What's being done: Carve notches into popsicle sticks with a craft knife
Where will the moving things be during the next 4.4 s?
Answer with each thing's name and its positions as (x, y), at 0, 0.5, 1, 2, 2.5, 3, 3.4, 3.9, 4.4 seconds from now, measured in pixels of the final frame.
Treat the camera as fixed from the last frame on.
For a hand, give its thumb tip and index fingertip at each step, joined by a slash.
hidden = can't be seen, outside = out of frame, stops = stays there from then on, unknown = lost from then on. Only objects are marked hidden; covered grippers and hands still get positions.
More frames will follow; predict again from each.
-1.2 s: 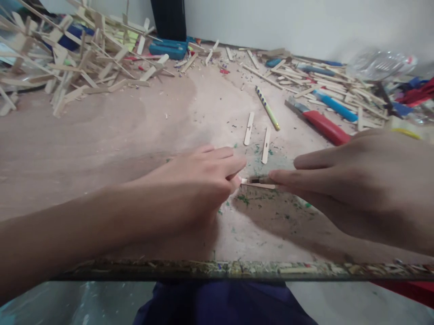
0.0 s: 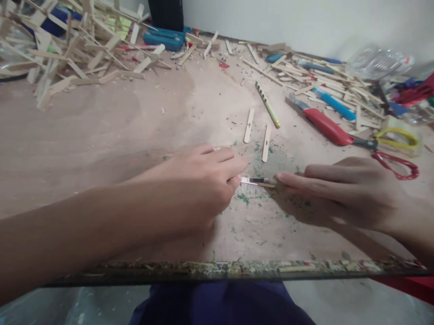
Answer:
wooden-handled craft knife: (292, 187) (294, 178) (311, 178) hidden hidden (275, 178) (276, 177) (276, 180) (273, 178)
right hand: (300, 187)/(277, 180) (305, 175)/(271, 183) (301, 180)/(275, 190) unknown

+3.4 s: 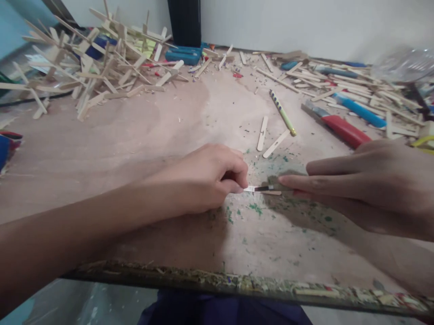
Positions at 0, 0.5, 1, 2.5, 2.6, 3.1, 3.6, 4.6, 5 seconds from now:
right hand: (317, 182)/(277, 194) (310, 191)/(278, 193) (317, 180)/(292, 201) unknown

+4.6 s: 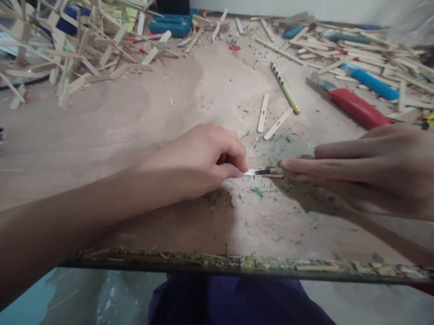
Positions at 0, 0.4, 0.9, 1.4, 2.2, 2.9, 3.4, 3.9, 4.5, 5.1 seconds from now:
wooden-handled craft knife: (292, 172) (291, 175) (293, 174) (294, 174) (307, 167) (316, 174) (314, 170) (304, 175) (298, 174) (295, 176)
popsicle stick with pencil marks: (253, 172) (252, 173) (253, 173) (253, 175) (254, 165) (255, 163) (257, 171) (253, 173) stops
left hand: (236, 168)/(241, 181) (236, 169)/(241, 181) (235, 168)/(243, 181) (236, 168)/(244, 182) (254, 173)/(239, 182) (253, 170)/(251, 174) (264, 197)/(265, 157) (262, 206)/(261, 155) (252, 200)/(258, 156) (254, 201)/(257, 157)
right hand: (315, 174)/(281, 173) (305, 177)/(280, 169) (299, 175)/(279, 171) (304, 178)/(280, 173) (307, 171)/(280, 166) (309, 176)/(289, 172) (307, 173)/(278, 167) (305, 179)/(275, 169) (303, 177)/(273, 169) (300, 178)/(268, 170)

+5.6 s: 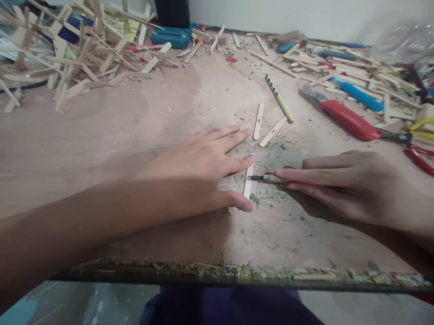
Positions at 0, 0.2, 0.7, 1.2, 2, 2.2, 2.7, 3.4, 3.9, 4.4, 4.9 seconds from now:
left hand: (252, 207)/(253, 159) (253, 207)/(254, 160) (252, 207)/(253, 161) (246, 204)/(244, 160) (222, 169)/(231, 181) (221, 170)/(228, 182) (223, 170)/(226, 183) (225, 168)/(234, 180) (219, 170)/(226, 186) (223, 166)/(233, 181) (247, 207)/(245, 165)
right hand: (298, 184)/(276, 182) (300, 185)/(274, 178) (292, 184)/(272, 178) (292, 186)/(273, 176) (292, 188)/(272, 181) (288, 191)/(272, 181) (288, 189)/(271, 180) (289, 183)/(270, 176) (286, 181)/(267, 173) stops

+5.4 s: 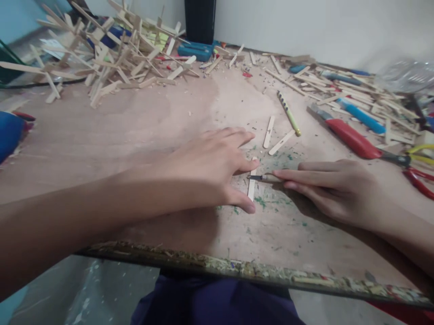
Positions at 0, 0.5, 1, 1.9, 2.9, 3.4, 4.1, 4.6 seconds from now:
wooden-handled craft knife: (288, 181) (318, 174) (324, 165) (402, 160) (350, 166) (329, 168) (344, 173) (343, 176)
popsicle stick with pencil marks: (252, 180) (253, 179) (253, 177) (260, 188) (266, 195) stops
left hand: (251, 210)/(253, 168) (252, 212)/(255, 168) (260, 203)/(261, 159) (235, 174)/(245, 191) (269, 208)/(254, 180) (259, 192)/(256, 186) (271, 208)/(255, 187) (259, 198)/(252, 187)
right hand: (285, 182)/(267, 178) (313, 174)/(298, 171) (323, 167)/(301, 160) (359, 164)/(352, 166) unknown

